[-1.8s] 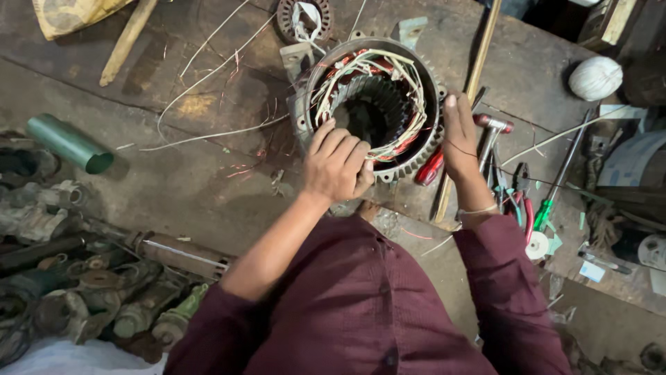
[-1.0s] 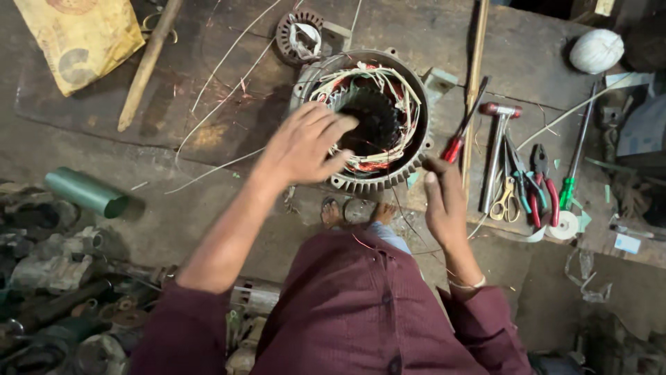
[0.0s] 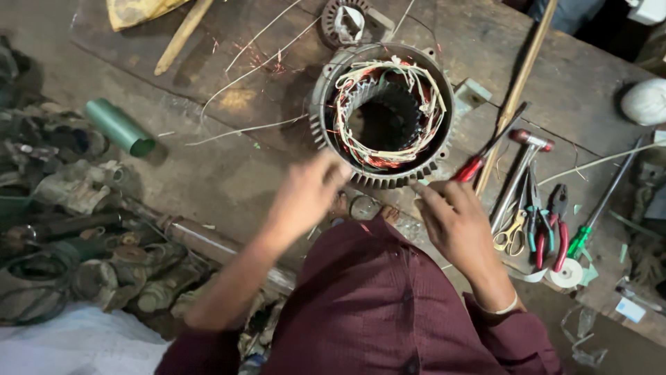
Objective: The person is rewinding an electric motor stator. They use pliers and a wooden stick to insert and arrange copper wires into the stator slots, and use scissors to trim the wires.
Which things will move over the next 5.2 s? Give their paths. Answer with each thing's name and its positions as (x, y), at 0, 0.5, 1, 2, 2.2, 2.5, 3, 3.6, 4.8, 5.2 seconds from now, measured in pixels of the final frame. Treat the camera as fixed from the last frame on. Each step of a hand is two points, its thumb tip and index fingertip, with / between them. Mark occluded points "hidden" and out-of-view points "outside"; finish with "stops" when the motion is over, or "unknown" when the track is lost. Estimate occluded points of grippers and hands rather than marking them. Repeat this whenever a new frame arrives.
thin copper lead wire: (414, 185) (355, 212) (416, 180) (368, 179) (371, 177) (379, 175) (393, 172) (401, 168) (496, 114) (505, 99)
left hand: (351, 168)/(343, 161) (356, 262)/(363, 257) (361, 140)/(365, 142) (353, 158)/(354, 164) (354, 160)/(356, 164) (366, 167)/(363, 164) (366, 166)/(362, 162) (366, 169)/(362, 164) (466, 138)/(461, 133) (449, 127)/(464, 132)
right hand: (417, 207)/(410, 183) (359, 200)/(355, 183) (442, 187)/(426, 166) (400, 208)/(393, 177) (400, 207)/(395, 176) (394, 209)/(391, 174) (416, 199)/(415, 172) (437, 183)/(434, 165) (516, 102)/(516, 105) (540, 78)/(533, 83)

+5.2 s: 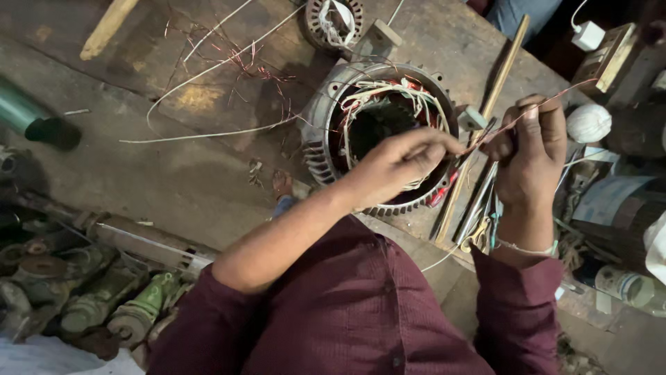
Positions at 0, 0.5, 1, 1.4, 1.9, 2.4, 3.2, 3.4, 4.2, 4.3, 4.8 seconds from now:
thin copper lead wire: (499, 130) (511, 116) (413, 143) (391, 172) (420, 137) (401, 158) (423, 161) (428, 170) (434, 190) (429, 175) (424, 153)
left hand: (443, 155)/(454, 157) (353, 103)/(365, 121) (355, 119)/(375, 135) (327, 139)/(350, 157) (340, 141)/(366, 157) (291, 96)/(331, 102) (345, 147)/(359, 160) (345, 150)/(361, 159) (392, 200)/(418, 180) (392, 195)/(413, 183) (387, 179)/(398, 170)
right hand: (526, 105)/(518, 109) (583, 79)/(563, 90) (443, 148)/(459, 126) (440, 185)/(437, 182) (472, 114)/(476, 112) (499, 144)/(488, 149) (595, 250)/(593, 250) (545, 234)/(549, 230) (469, 205)/(456, 190) (460, 162)/(467, 142) (439, 138)/(461, 131)

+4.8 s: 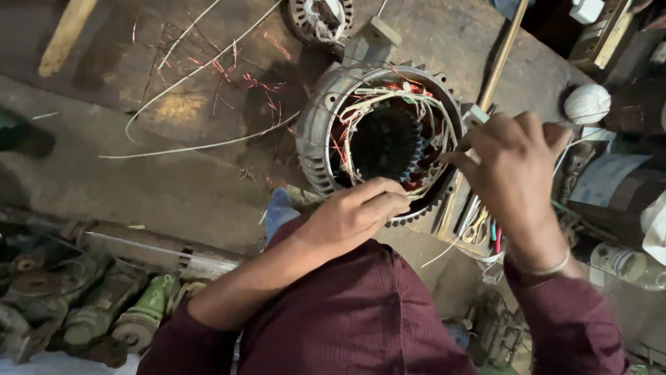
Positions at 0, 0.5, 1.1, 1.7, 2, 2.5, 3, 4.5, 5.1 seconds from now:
thin copper lead wire: (429, 179) (429, 173) (448, 157) (457, 185) (457, 234) (421, 218) (375, 206) (430, 210) (399, 237)
left hand: (392, 212)/(405, 205) (393, 208)/(403, 200) (388, 209)/(403, 201) (448, 222)/(441, 208) (387, 207)/(381, 187) (356, 202)/(357, 199) (361, 207)/(362, 202) (428, 220)/(425, 213) (399, 256)/(391, 252)
right hand: (442, 158)/(465, 151) (457, 155)/(452, 155) (490, 122)/(494, 119) (513, 184)/(496, 183) (555, 254)/(538, 251) (468, 227)/(465, 218) (386, 235)/(386, 204) (427, 212)/(427, 203) (444, 206)/(448, 194)

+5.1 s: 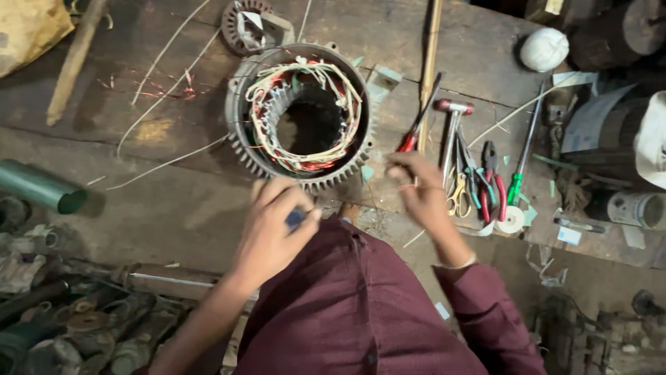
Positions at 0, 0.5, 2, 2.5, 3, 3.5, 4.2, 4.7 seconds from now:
brass-handled scissors: (459, 195) (459, 195) (459, 195) (459, 195) (459, 195) (459, 195) (442, 199) (410, 203)
thin copper lead wire: (312, 196) (282, 199) (297, 211) (295, 208) (303, 206) (336, 220) hidden hidden
short white sleeve piece: hidden hidden (317, 220) (330, 226) (290, 189) hidden hidden hidden
left hand: (317, 215)/(306, 211) (292, 218)/(282, 207) (305, 221)/(302, 219) (294, 225)/(290, 220) (296, 222)/(298, 216) (320, 236)/(329, 222) (397, 169)/(394, 167) (394, 159)/(390, 156)
right hand: (391, 174)/(390, 160) (464, 135)/(469, 133) (336, 248)/(326, 230) (352, 244)/(354, 237) (316, 210)/(309, 197) (349, 230)/(364, 221) (438, 201)/(429, 203) (407, 218)/(409, 230)

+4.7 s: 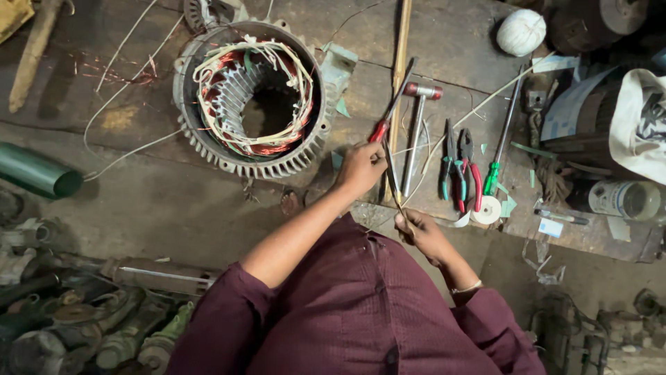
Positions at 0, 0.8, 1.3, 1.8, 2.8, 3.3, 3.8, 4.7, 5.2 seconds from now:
brass-handled scissors: (396, 200) (444, 200) stops
thin copper lead wire: hidden hidden (284, 242) (339, 241) outside outside outside (440, 284) hidden
white insulating sleeve length: (406, 151) (371, 247) hidden hidden outside outside outside (498, 308) (395, 236)
left hand: (384, 160)/(380, 157) (244, 204)/(259, 173) (284, 240)/(284, 258) (347, 248)/(358, 203) outside outside/(481, 366) outside/(480, 356) (418, 271)/(417, 266) (379, 252)/(379, 225)
right hand: (398, 219)/(400, 231) (402, 228)/(397, 217) (303, 211)/(306, 181) (364, 230)/(369, 225) outside outside outside (508, 315)/(511, 316) (392, 240)/(400, 236)

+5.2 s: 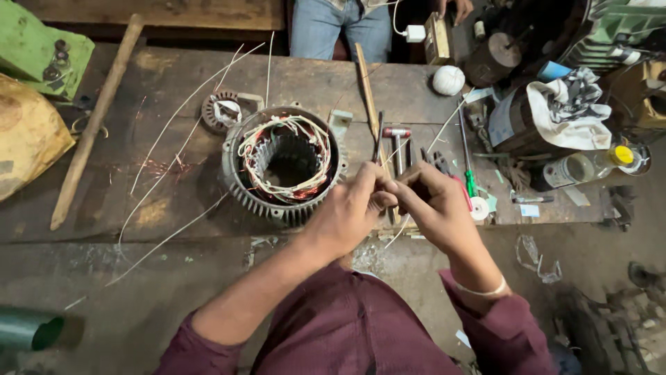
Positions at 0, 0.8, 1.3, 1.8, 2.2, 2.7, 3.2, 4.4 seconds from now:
brass-handled scissors: (409, 159) (409, 159) (409, 159) (409, 159) (409, 159) (409, 159) (409, 159) (399, 216)
white insulating sleeve length: (396, 183) hidden hidden hidden hidden (338, 163) (316, 168) hidden
left hand: (391, 196)/(383, 175) (350, 192)/(358, 135) (386, 180)/(394, 132) (273, 182)/(265, 180) (274, 227)/(274, 234) (313, 181)/(307, 174) (327, 189)/(321, 177) (358, 183)/(353, 182)
right hand: (396, 190)/(400, 188) (276, 200)/(276, 185) (290, 208)/(289, 194) (403, 202)/(401, 194) (402, 219)/(397, 214) (366, 173)/(365, 162) (334, 183)/(332, 170) (397, 235)/(402, 246)

